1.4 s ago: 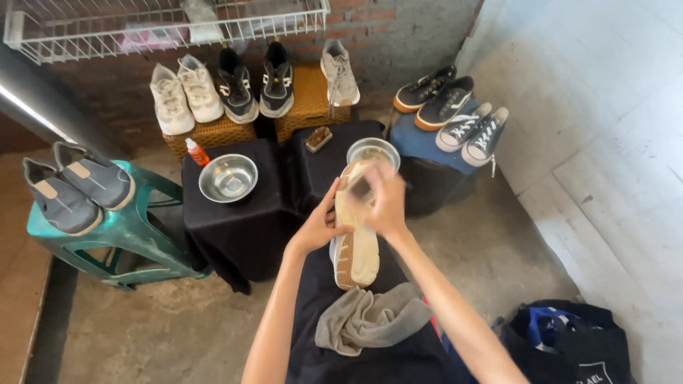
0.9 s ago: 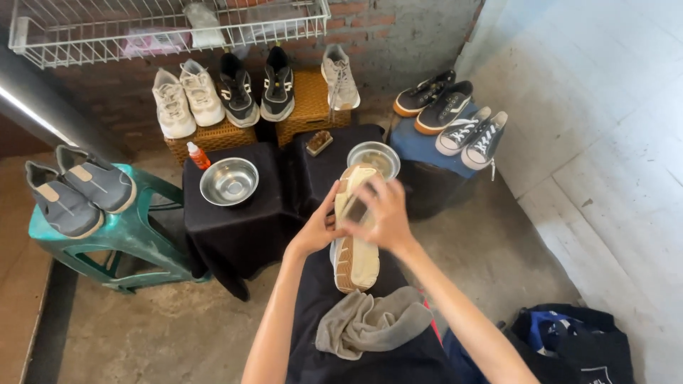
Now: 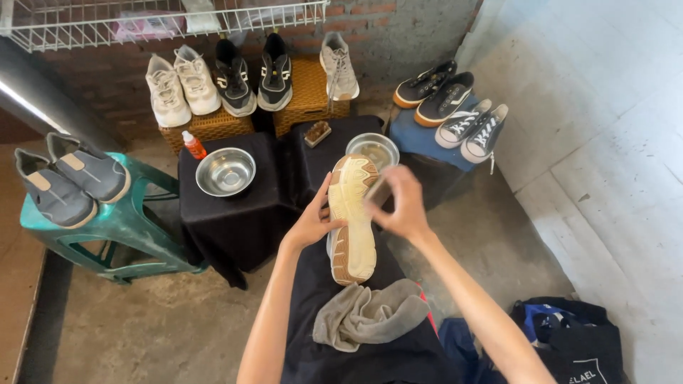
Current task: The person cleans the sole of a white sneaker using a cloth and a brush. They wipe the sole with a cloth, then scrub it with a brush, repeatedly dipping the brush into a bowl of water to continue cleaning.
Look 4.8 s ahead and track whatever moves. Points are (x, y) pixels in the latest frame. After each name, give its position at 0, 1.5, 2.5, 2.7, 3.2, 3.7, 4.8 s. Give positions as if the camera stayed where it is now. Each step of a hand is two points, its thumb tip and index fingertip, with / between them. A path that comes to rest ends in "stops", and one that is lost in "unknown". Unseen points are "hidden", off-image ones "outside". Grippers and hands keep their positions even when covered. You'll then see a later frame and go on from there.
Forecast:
dark-backed scrubbing brush: (379, 191) (369, 203) (370, 196) (380, 166) (368, 190) (346, 185) (373, 147)
left hand: (350, 227)/(331, 173) (351, 227)/(335, 174) (349, 227)/(334, 175) (348, 226)/(333, 174) (351, 230)/(338, 177) (356, 232)/(340, 181) (356, 230)/(344, 176)
right hand: (361, 205)/(377, 173) (357, 223)/(356, 186) (355, 214)/(360, 179) (368, 175)/(384, 145) (350, 206)/(356, 169) (329, 205)/(333, 158) (356, 161)/(374, 134)

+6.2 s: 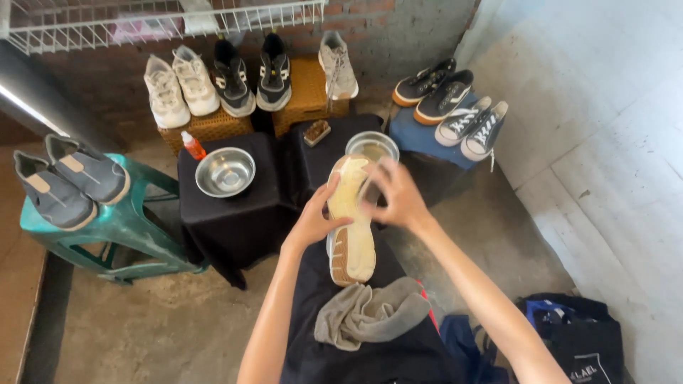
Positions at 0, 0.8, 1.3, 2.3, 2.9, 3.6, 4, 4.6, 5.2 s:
dark-backed scrubbing brush: (370, 189) (363, 229) (358, 260) (373, 200) (378, 181) (357, 213) (364, 202) (362, 193) (348, 216)
left hand: (352, 222)/(336, 174) (350, 216)/(335, 173) (354, 228)/(338, 176) (354, 232)/(344, 191) (353, 234)/(342, 189) (355, 237)/(342, 186) (352, 239)/(338, 188) (356, 240)/(335, 184) (360, 240)/(339, 180)
right hand: (357, 207)/(365, 168) (354, 251)/(355, 210) (356, 287)/(339, 244) (354, 217)/(371, 177) (362, 192)/(385, 160) (343, 230)/(349, 192) (356, 222)/(353, 183) (353, 215)/(351, 175) (344, 239)/(328, 195)

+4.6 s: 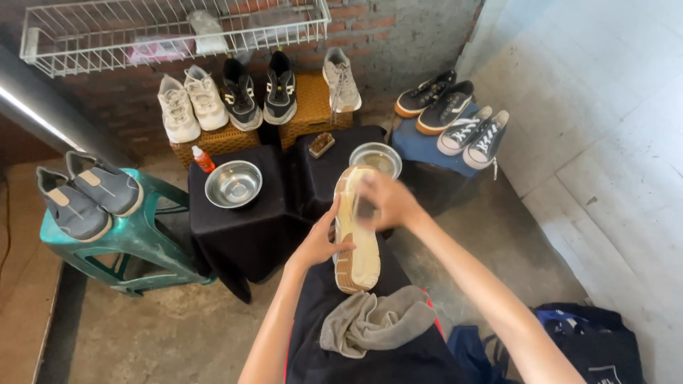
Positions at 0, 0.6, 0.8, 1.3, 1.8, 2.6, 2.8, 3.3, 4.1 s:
dark-backed scrubbing brush: (365, 203) (352, 226) (356, 204) (356, 181) (353, 194) (347, 225) (355, 188) (366, 198) (360, 187)
right hand: (357, 224)/(354, 186) (348, 249)/(331, 205) (341, 225)/(342, 181) (340, 198)/(355, 151) (341, 217)/(345, 170) (341, 248)/(328, 204) (341, 205)/(353, 162) (347, 212)/(359, 174) (345, 196)/(362, 168)

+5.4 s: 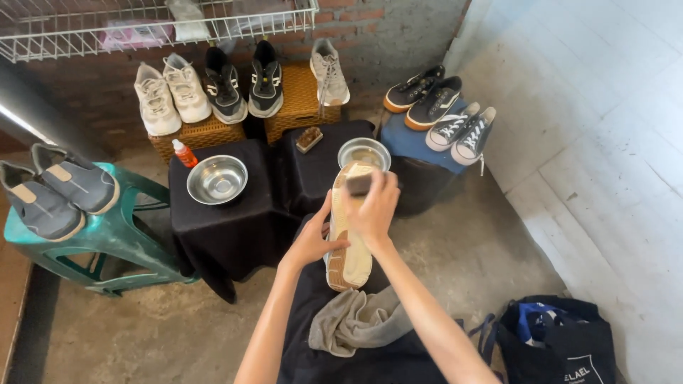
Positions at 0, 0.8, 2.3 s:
dark-backed scrubbing brush: (361, 185) (337, 198) (342, 190)
left hand: (352, 247)/(332, 191) (347, 246)/(333, 202) (353, 246)/(340, 203)
right hand: (342, 187)/(372, 171) (317, 210)/(343, 178) (326, 193)/(354, 173)

